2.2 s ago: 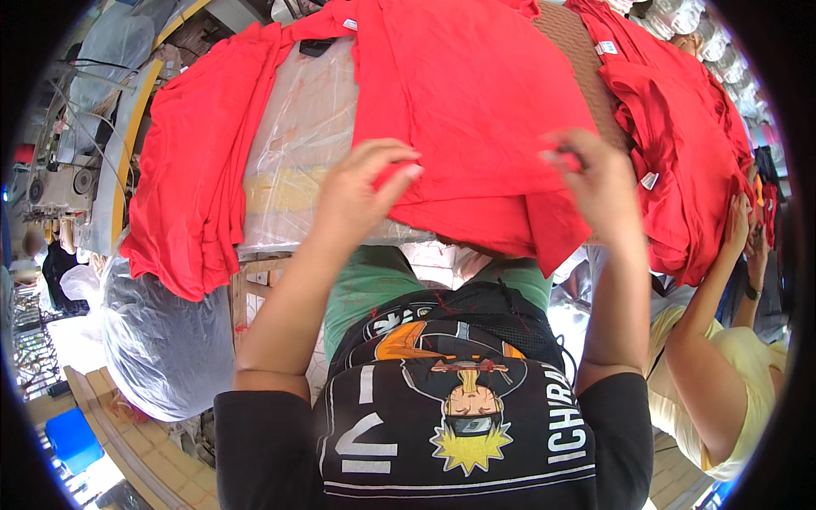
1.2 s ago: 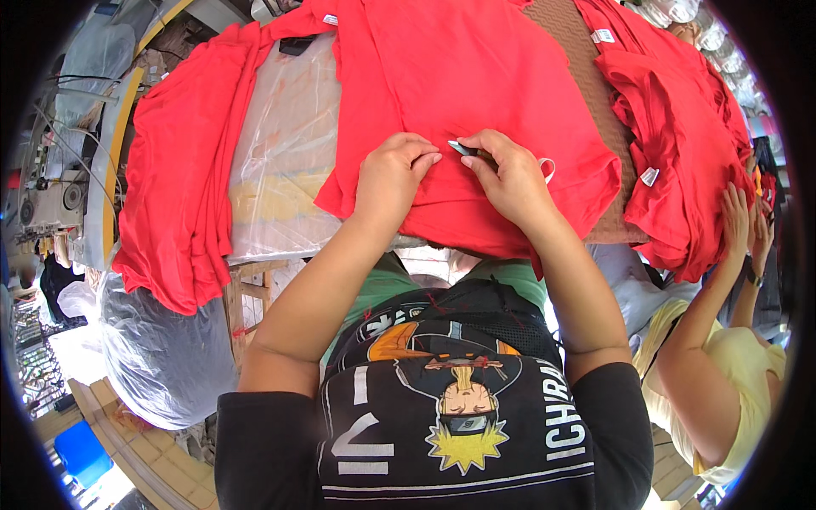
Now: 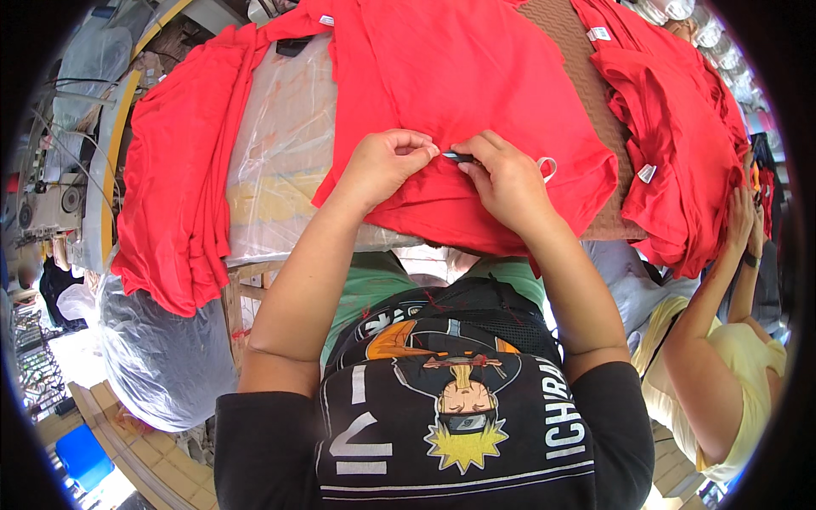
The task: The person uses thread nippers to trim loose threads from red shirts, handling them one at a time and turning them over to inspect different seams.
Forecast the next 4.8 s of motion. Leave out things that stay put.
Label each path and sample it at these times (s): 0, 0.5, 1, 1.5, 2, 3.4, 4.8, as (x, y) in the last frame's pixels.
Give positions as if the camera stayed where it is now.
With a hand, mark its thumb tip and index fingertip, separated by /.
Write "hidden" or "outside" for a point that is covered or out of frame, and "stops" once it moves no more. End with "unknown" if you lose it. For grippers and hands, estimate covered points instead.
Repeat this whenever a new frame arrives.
red T-shirt: (453, 110) (454, 114) (449, 117) (451, 115) (453, 114) (449, 123) (450, 129)
black and yellow thread nippers: (464, 158) (484, 146) (489, 185) (488, 186) (489, 182) (474, 164) (463, 188)
left hand: (433, 151)/(433, 151) (352, 257)/(354, 244) (354, 206)/(347, 189) (305, 243)/(300, 227) (326, 251)/(322, 220) (435, 201)/(424, 180) (427, 188)/(421, 183)
right hand: (465, 166)/(461, 154) (484, 157)/(481, 135) (476, 194)/(480, 174) (478, 196)/(479, 176) (484, 189)/(483, 172) (465, 174)/(469, 153) (465, 196)/(457, 180)

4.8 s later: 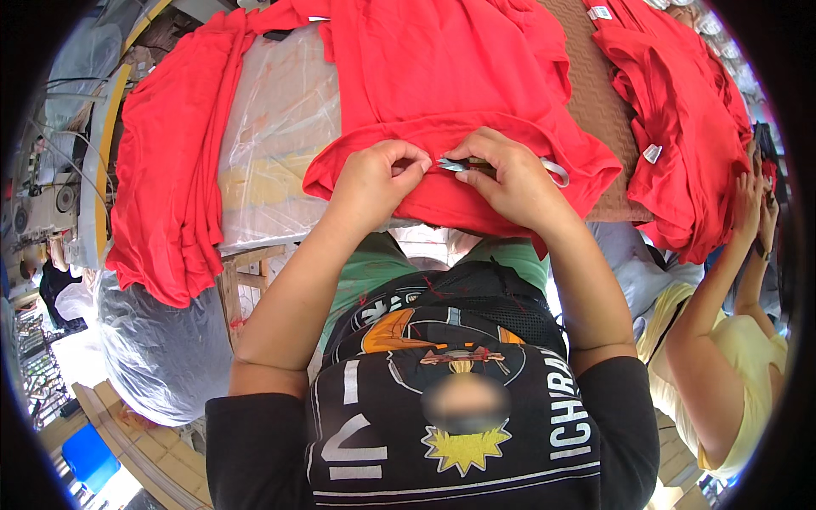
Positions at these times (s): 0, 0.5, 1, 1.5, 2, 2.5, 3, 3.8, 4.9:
red T-shirt: (449, 105) (448, 105) (448, 104) (452, 80) (363, 39) (360, 14) (394, 75) (388, 85) (390, 81)
black and yellow thread nippers: (463, 166) (461, 157) (506, 126) (600, 115) (592, 87) outside (534, 160) (493, 177) (490, 175)
left hand: (425, 166)/(419, 161) (418, 157)/(416, 157) (313, 222)/(337, 207) (308, 108)/(303, 82) (355, 147)/(335, 118) (350, 178)/(358, 157) (330, 179)/(329, 152) (452, 197)/(457, 184) (455, 198)/(461, 189)
right hand: (465, 174)/(457, 158) (463, 168)/(459, 156) (501, 136)/(495, 108) (595, 124)/(589, 88) (574, 81)/(570, 71) outside (509, 163)/(513, 147) (492, 186)/(497, 171) (490, 181)/(492, 169)

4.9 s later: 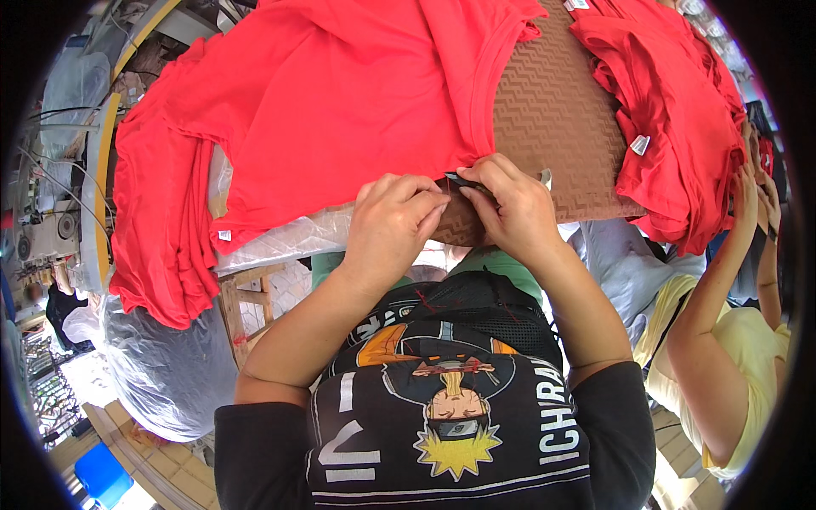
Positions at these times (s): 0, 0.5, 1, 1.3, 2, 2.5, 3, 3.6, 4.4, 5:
red T-shirt: (357, 99) (363, 91) (364, 81) (366, 81) (374, 97) (374, 97) (362, 95) (369, 72) (356, 80) (355, 87)
black and yellow thread nippers: (469, 184) (519, 137) (509, 136) (477, 153) (596, 123) (600, 130) (596, 127) (540, 156) (526, 155) (499, 158)
left hand: (436, 209)/(441, 200) (429, 138)/(437, 146) (404, 119)/(422, 123) (406, 120)/(424, 124) (390, 237)/(398, 218) (384, 264)/(389, 249) (473, 178)/(483, 134) (448, 142)/(452, 99) (447, 155)/(449, 132) (447, 153)/(451, 142)
right hand: (470, 189)/(470, 178) (491, 155)/(485, 120) (501, 150)/(509, 120) (475, 163)/(483, 144) (571, 125)/(589, 101) (576, 128)/(593, 106) (568, 125)/(585, 103) (487, 147)/(494, 112) (484, 146)/(476, 135) (466, 157)/(467, 151)

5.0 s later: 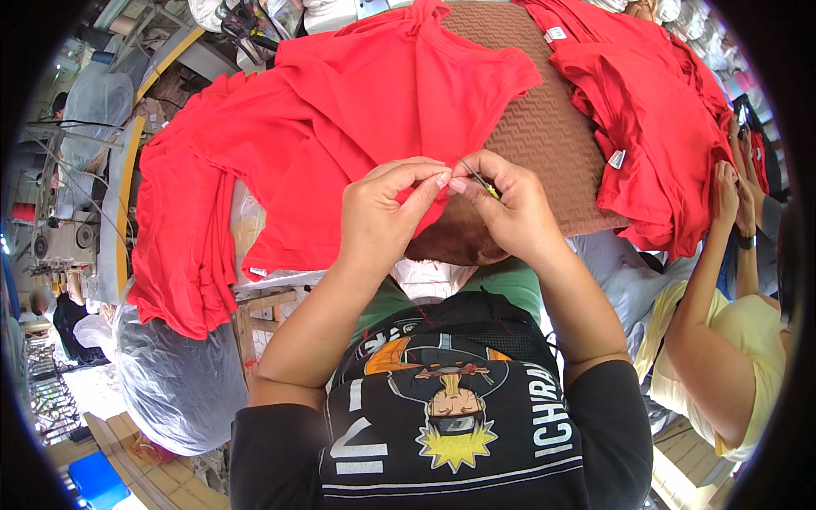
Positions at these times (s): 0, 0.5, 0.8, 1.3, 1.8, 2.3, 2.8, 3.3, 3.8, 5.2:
black and yellow thread nippers: (483, 182) (483, 187) (496, 179) (485, 198) (487, 199) (538, 167) (514, 188) (518, 181) (513, 182) (502, 215)
left hand: (439, 180)/(442, 171) (445, 194)/(444, 184) (443, 186)/(437, 186) (447, 186)/(437, 183) (444, 174)/(441, 177) (443, 212)/(427, 235) (455, 204)/(463, 195) (447, 240)/(446, 235) (452, 213)/(451, 184) (442, 211)/(443, 178)
right hand: (455, 183)/(456, 178) (461, 191)/(470, 172) (487, 192)/(491, 170) (483, 207)/(481, 188) (489, 210)/(492, 190) (528, 177)/(535, 152) (484, 185)/(499, 206) (481, 170)/(483, 182) (476, 172)/(475, 169) (469, 209)/(468, 182)

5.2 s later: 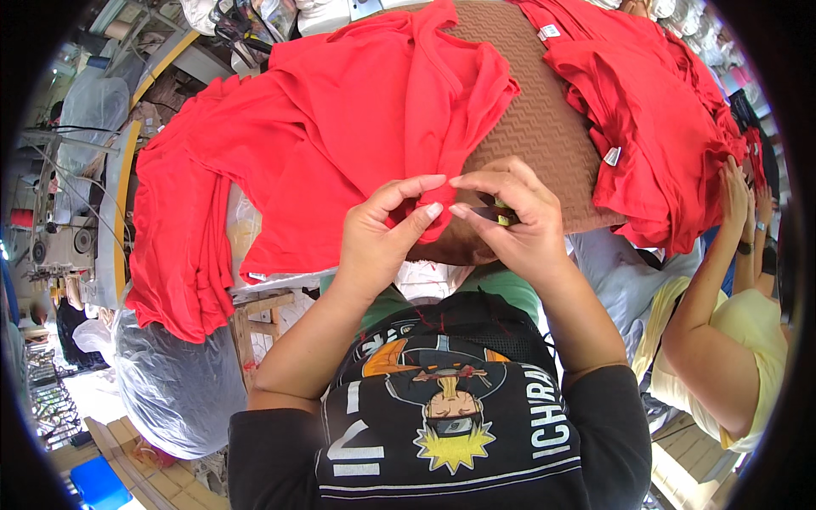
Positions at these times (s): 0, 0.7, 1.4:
black and yellow thread nippers: (497, 214) (508, 204) (483, 202)
left hand: (437, 211)/(438, 178) (438, 208)/(439, 180) (448, 218)/(448, 199)
right hand: (464, 209)/(462, 182) (487, 225)/(497, 188) (485, 210)/(486, 185)

